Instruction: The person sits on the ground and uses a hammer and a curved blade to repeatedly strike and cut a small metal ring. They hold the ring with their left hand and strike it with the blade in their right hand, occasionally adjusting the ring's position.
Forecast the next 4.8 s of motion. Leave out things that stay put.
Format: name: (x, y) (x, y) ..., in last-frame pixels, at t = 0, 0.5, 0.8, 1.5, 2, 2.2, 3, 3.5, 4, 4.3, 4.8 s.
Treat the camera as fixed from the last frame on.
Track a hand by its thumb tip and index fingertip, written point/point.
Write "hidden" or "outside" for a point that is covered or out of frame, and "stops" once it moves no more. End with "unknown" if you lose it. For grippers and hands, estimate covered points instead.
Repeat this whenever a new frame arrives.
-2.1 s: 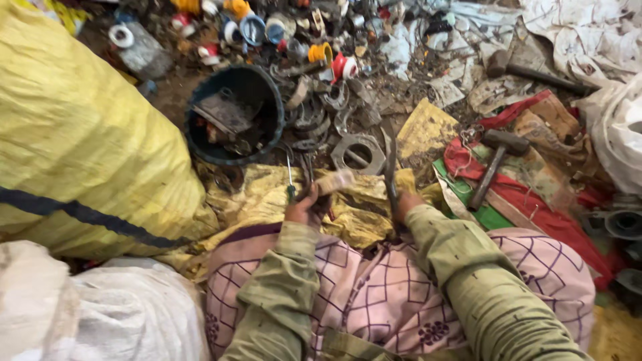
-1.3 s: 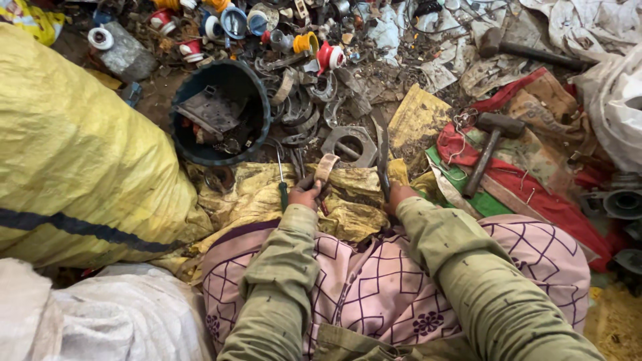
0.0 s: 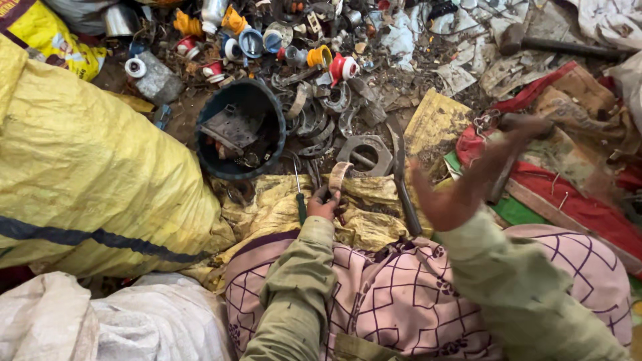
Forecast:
curved metal half-ring with tan lining: (337, 176) (338, 176) (339, 176) (340, 171) (347, 173) (349, 178) (353, 179) (359, 180) stops
long curved blade: (399, 172) (399, 172) (399, 172) (398, 161) (402, 156) (401, 155) (398, 155) (355, 137) (361, 130) (359, 137) (362, 142)
left hand: (342, 186)/(339, 177) (345, 185)/(341, 179) (345, 186)/(342, 181) (346, 182)/(340, 173) (350, 181)/(344, 168) (353, 187)/(346, 171) (354, 197)/(350, 184) (348, 197)/(351, 195) (351, 197)/(353, 197) (351, 191)/(354, 189) (356, 198)/(357, 195)
right hand: (414, 166)/(492, 141) (372, 214)/(384, 203) (365, 266)/(365, 263) (398, 199)/(410, 192) (396, 191)/(407, 186) (397, 185)/(400, 189) (393, 185)/(394, 189) (384, 193)/(399, 194) (385, 194)/(401, 197) (384, 191)/(401, 197) (387, 193)/(405, 201)

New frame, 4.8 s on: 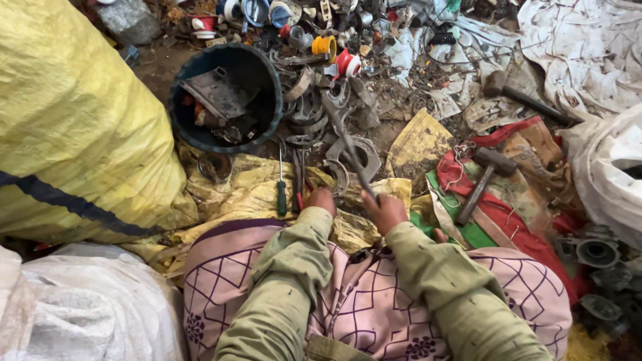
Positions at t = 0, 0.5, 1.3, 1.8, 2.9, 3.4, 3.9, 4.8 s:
curved metal half-ring with tan lining: (340, 175) (339, 177) (325, 184) (341, 183) (337, 171) (344, 174) (332, 173) (353, 160)
long curved blade: (346, 141) (348, 128) (400, 150) (387, 168) (387, 167) stops
left hand: (331, 196)/(331, 193) (333, 200)/(334, 196) (303, 160)/(312, 162) (330, 168)/(344, 174) (343, 178)/(338, 172) (336, 185)/(334, 169) (337, 181)/(328, 172) (342, 174)/(336, 155)
right hand: (362, 197)/(376, 207) (366, 196)/(376, 207) (382, 184)/(382, 203) (373, 194)/(379, 207) (372, 195)/(375, 209) (372, 196)/(376, 209) (372, 196)/(377, 210) (380, 189)/(381, 202)

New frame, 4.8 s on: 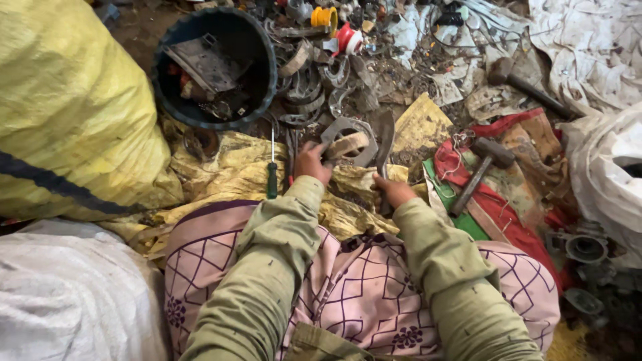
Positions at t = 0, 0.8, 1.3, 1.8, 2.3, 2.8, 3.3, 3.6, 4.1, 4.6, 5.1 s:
curved metal half-ring with tan lining: (347, 144) (356, 149) (355, 152) (358, 152) (356, 154) stops
long curved blade: (384, 148) (423, 83) (379, 165) outside (463, 89) (383, 107) (422, 91) (372, 140) (371, 144) (364, 141) (368, 138)
left hand: (335, 159)/(329, 138) (340, 163)/(342, 140) (335, 168)/(339, 148) (337, 166)/(342, 145) (335, 168)/(339, 145) (333, 171)/(336, 149) (334, 172)/(336, 149) (333, 173)/(332, 149) (334, 170)/(337, 149) stops
right hand: (373, 176)/(373, 189) (413, 161)/(409, 167) (387, 188)/(396, 200) (556, 122)/(519, 136) (426, 167)/(423, 169) (391, 174)/(397, 180) (405, 164)/(405, 172) (382, 174)/(388, 180) (381, 177)/(392, 184) (383, 177)/(394, 183) (382, 173)/(392, 188)

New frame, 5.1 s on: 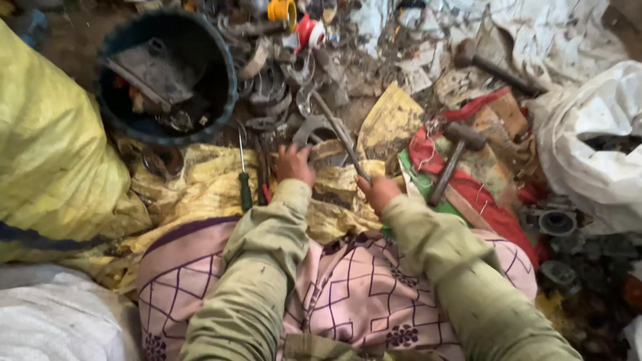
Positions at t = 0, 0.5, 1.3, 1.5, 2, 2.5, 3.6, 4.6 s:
long curved blade: (339, 133) (340, 140) (471, 57) (326, 136) (335, 140) (343, 135) (361, 112) (385, 103)
right hand: (356, 167)/(368, 181) (357, 171)/(370, 188) (391, 161)/(390, 161) (349, 181)/(359, 183) (348, 183)/(364, 188) (360, 175)/(371, 173) (373, 164)/(375, 179) (384, 170)/(380, 166)

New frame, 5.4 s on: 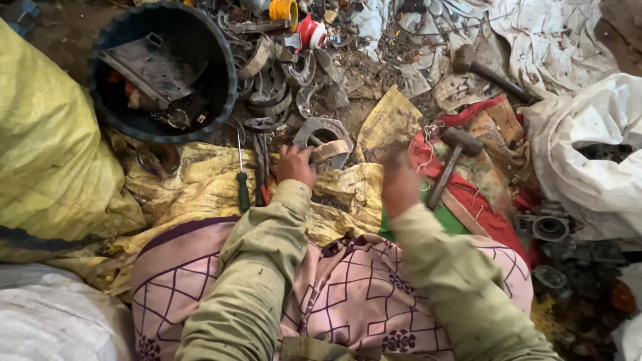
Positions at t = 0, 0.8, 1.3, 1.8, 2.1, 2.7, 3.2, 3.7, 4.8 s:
long curved blade: (394, 125) (388, 76) (388, 81) (367, 117) (345, 138) (343, 118) (335, 130) (336, 134) (344, 121)
right hand: (375, 166)/(384, 170) (386, 158)/(385, 167) (382, 155)/(384, 169) (377, 165)/(379, 176) (374, 177)/(376, 174) (360, 176)/(367, 193) (355, 176)/(362, 187) (361, 183)/(360, 171) (354, 170)/(362, 184)

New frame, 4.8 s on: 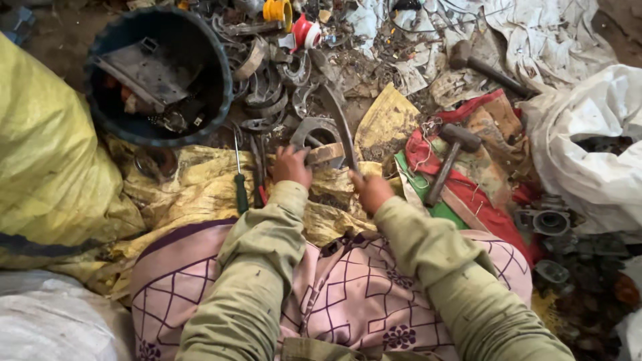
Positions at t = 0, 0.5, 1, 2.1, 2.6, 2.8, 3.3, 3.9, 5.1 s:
long curved blade: (341, 120) (342, 132) (336, 132) (338, 130) (339, 114) (339, 108) (378, 103) (387, 136) (380, 129)
left hand: (310, 166)/(310, 148) (309, 168)/(308, 148) (306, 168)/(306, 149) (311, 168)/(309, 148) (311, 168)/(309, 150) (311, 166)/(308, 149) (313, 168)/(308, 148) (293, 141)/(277, 126) (314, 168)/(307, 150)
right hand: (353, 169)/(361, 183) (350, 174)/(360, 188) (357, 170)/(362, 179) (357, 167)/(370, 171) (366, 169)/(376, 175) (354, 170)/(361, 183) (374, 150)/(370, 171) (372, 152)/(377, 170) (364, 166)/(372, 173)

